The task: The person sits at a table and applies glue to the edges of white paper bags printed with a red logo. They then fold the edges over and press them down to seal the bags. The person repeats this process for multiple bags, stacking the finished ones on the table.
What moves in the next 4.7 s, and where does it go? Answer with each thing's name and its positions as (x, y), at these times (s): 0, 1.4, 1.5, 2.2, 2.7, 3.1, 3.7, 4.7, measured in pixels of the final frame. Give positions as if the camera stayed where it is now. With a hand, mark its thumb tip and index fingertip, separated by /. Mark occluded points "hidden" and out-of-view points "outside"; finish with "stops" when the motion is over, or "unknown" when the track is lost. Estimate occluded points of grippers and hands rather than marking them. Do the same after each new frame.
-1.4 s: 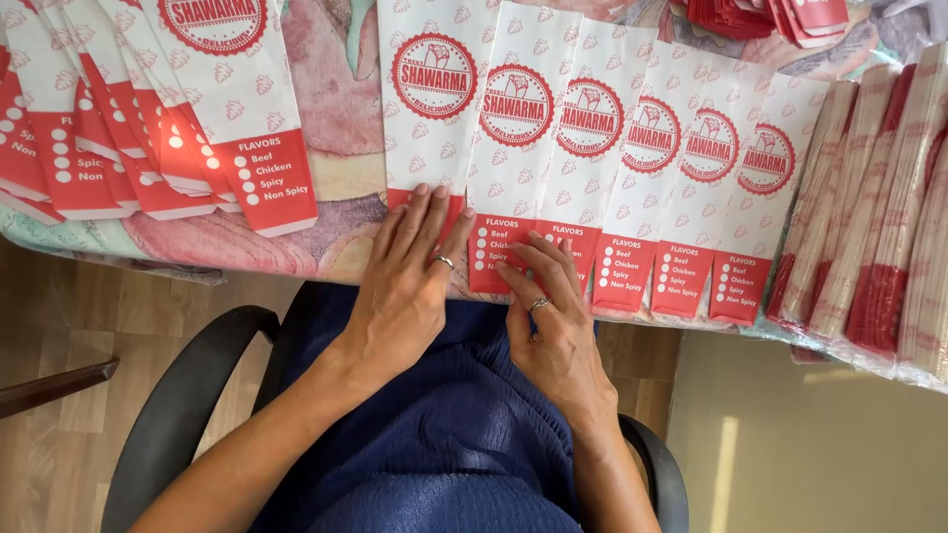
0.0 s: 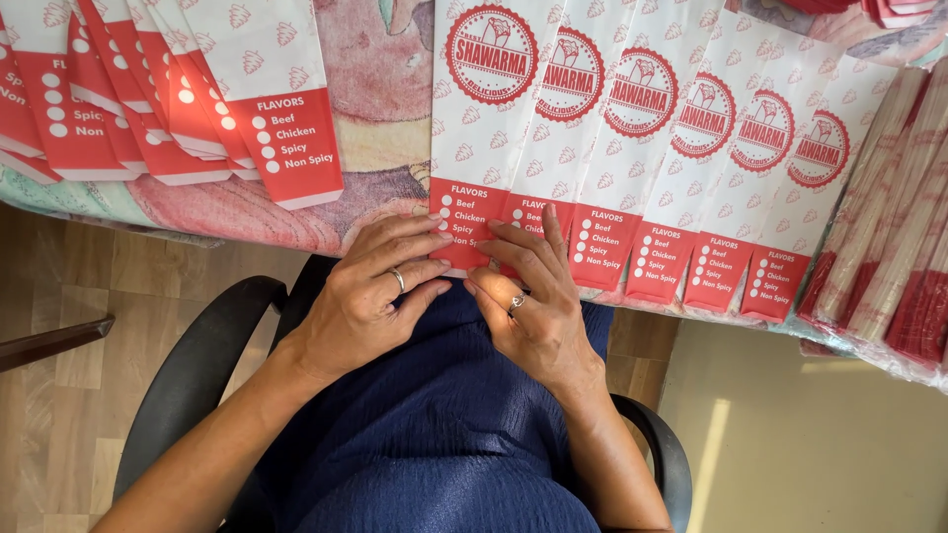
white and red shawarma paper bag: (259, 37) (370, 58) (387, 71) (403, 82) (400, 82) (406, 81) (414, 87) (414, 87)
white and red shawarma paper bag: hidden outside outside outside outside outside outside (307, 57)
left hand: (454, 275)/(449, 267) (402, 242)/(415, 196) (413, 251)/(430, 209) (372, 261)/(371, 248) (370, 238)/(364, 235) (358, 232)/(365, 231) (162, 144)/(164, 78) (345, 242)/(341, 209)
right hand: (468, 274)/(472, 277) (480, 268)/(467, 251) (480, 268)/(467, 249) (394, 267)/(402, 259) (393, 246)/(403, 247) (403, 248)/(405, 245) (406, 253)/(395, 254) (410, 259)/(385, 241)

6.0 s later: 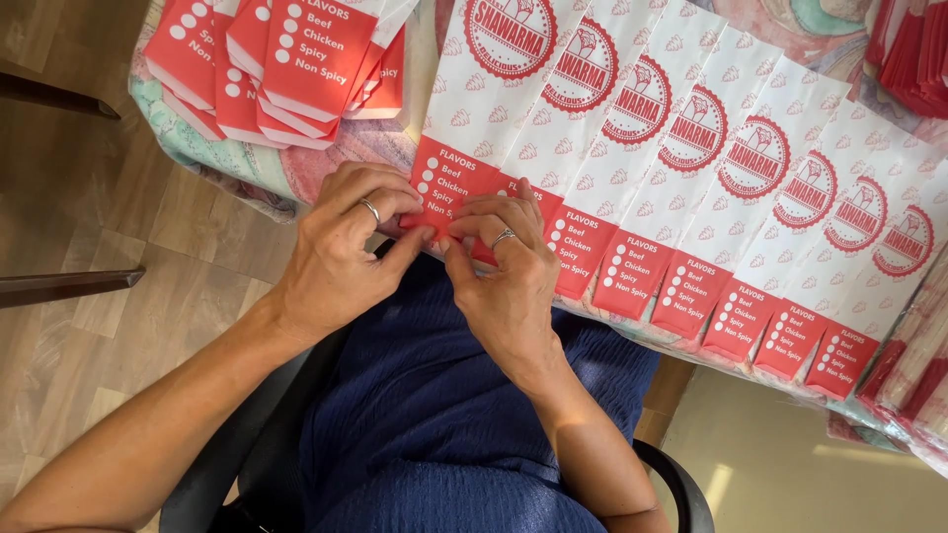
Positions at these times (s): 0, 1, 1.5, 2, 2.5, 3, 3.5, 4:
white and red shawarma paper bag: (344, 7) outside outside (404, 16) outside outside hidden hidden
white and red shawarma paper bag: hidden hidden hidden hidden hidden outside outside (301, 6)
loose pile of shawarma paper bags: (274, 59) (310, 8) (304, 12) (270, 34) outside (266, 1) (223, 16) (232, 42)
left hand: (430, 215)/(416, 211) (351, 11)/outside outside (354, 107)/(383, 77) (320, 38)/outside (337, 24)/outside (266, 21)/outside (323, 218)/(317, 199)
right hand: (448, 231)/(451, 234) (463, 238)/(454, 236) (467, 241)/(450, 233) (464, 242)/(447, 225) (352, 195)/(343, 128) outside (363, 213)/(343, 193) (338, 239)/(349, 219)

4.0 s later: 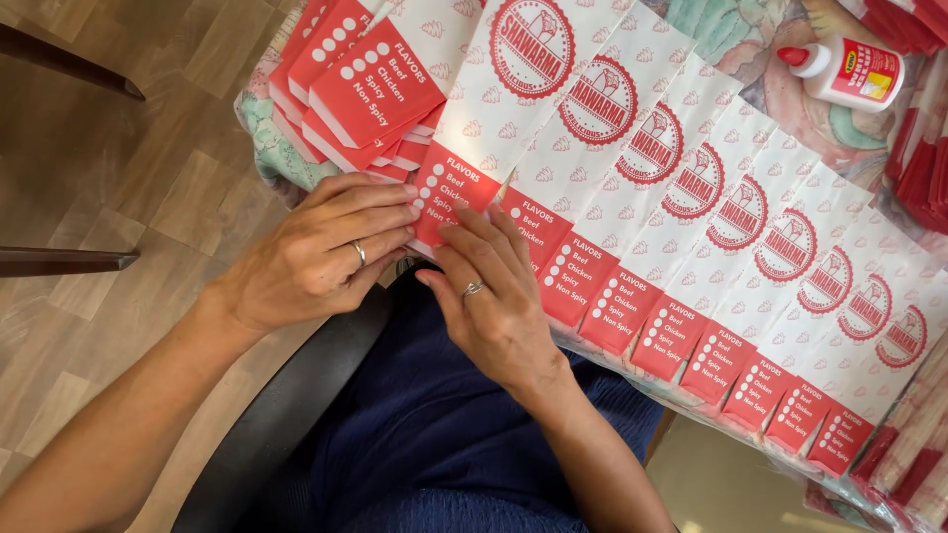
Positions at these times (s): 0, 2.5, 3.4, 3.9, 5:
white glue bottle with red nozzle: (853, 73) hidden outside outside outside
white and red shawarma paper bag: (510, 89) (844, 197) hidden hidden hidden
left hand: (413, 250)/(414, 232) (835, 302)/(861, 314) (807, 464)/(834, 452) (802, 462)/(841, 451) (824, 448)/(838, 450)
right hand: (420, 270)/(434, 253) outside outside outside outside

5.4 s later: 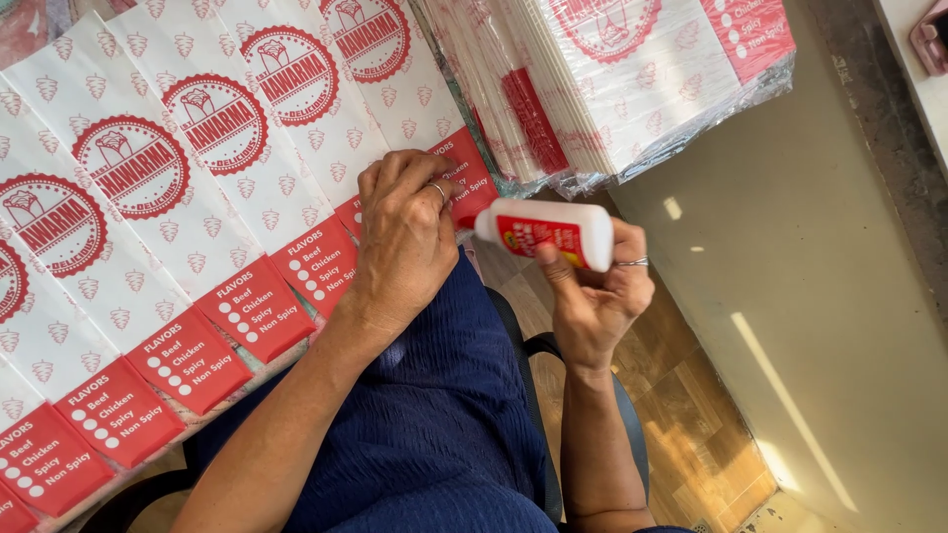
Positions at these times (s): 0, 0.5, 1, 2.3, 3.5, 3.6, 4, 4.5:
white glue bottle with red nozzle: (545, 232) (587, 238) (479, 269) (502, 256) (394, 311) (407, 303) (399, 311) (407, 305)
left hand: (442, 202)/(459, 197) (410, 217)/(414, 213) (405, 282)/(400, 233) (379, 237)/(401, 234) (342, 327)/(323, 287) (342, 329)/(325, 284) (345, 324)/(320, 282) (331, 296)/(325, 279)
right hand: (542, 239)/(586, 223) (597, 248)/(630, 233) (479, 289)/(519, 259) (496, 266)/(538, 246) (398, 329)/(433, 291) (409, 318)/(447, 287) (398, 325)/(435, 295) (411, 315)/(446, 287)

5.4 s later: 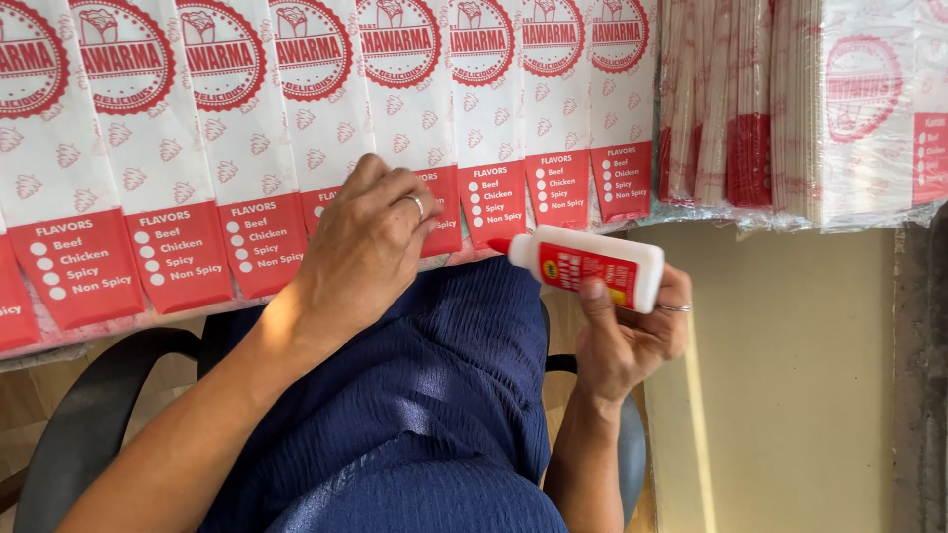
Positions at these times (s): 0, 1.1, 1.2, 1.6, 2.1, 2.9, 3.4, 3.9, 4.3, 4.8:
white glue bottle with red nozzle: (590, 266) (537, 260) (556, 262) (501, 263) (509, 261) (417, 274) (418, 274) (448, 269) (482, 261) (502, 264)
left hand: (430, 223)/(435, 221) (428, 260)/(421, 224) (422, 254)/(418, 226) (407, 231)/(423, 230) (401, 228)/(422, 231) (340, 287)/(338, 249) (349, 292)/(338, 249) (340, 267)/(337, 252) (314, 254)/(342, 251) (306, 252)/(329, 258)
right hand: (595, 274)/(630, 267) (538, 271)/(576, 255) (559, 271)/(597, 256) (505, 278)/(544, 258) (512, 273)/(547, 254) (415, 292)/(454, 263) (421, 287)/(455, 258) (451, 283)/(484, 256) (488, 270)/(522, 247) (509, 272)/(546, 254)

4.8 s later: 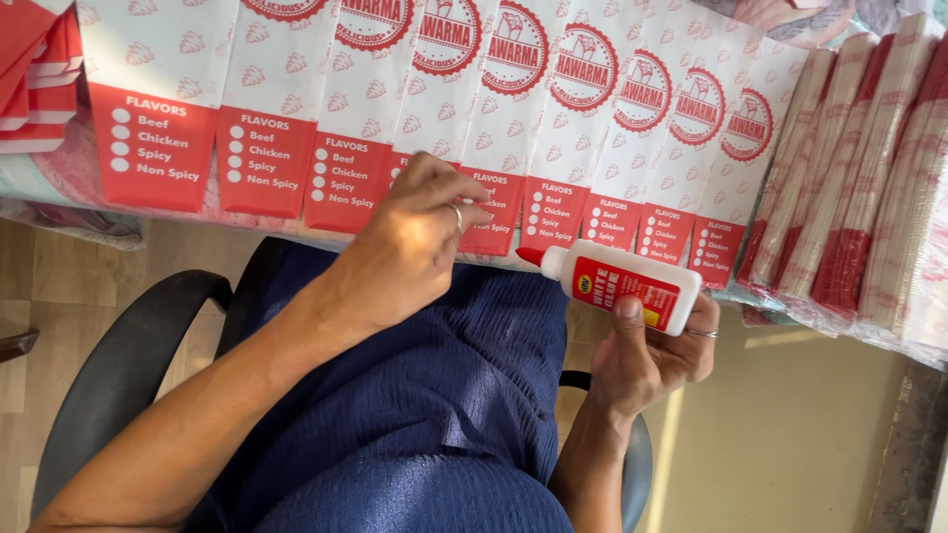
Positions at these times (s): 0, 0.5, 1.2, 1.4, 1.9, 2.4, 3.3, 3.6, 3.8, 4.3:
white glue bottle with red nozzle: (622, 286) (500, 258) (497, 253) (543, 264) (512, 259) (514, 254) (455, 235) (397, 225) (458, 232) (418, 232)
left hand: (467, 217)/(484, 229) (397, 254)/(408, 220) (403, 253)/(409, 221) (404, 236)/(406, 221) (386, 216)/(409, 223) (377, 210)/(410, 224) (314, 249)/(330, 210) (320, 247)/(332, 207) (323, 231)/(329, 206) (303, 214)/(333, 207)
right hand: (630, 294)/(664, 290) (503, 274)/(542, 253) (499, 266)/(541, 244) (550, 278)/(587, 261) (514, 269)/(554, 250) (520, 265)/(564, 245) (459, 253)/(496, 225) (405, 238)/(445, 207) (463, 243)/(499, 217) (415, 242)/(459, 213)

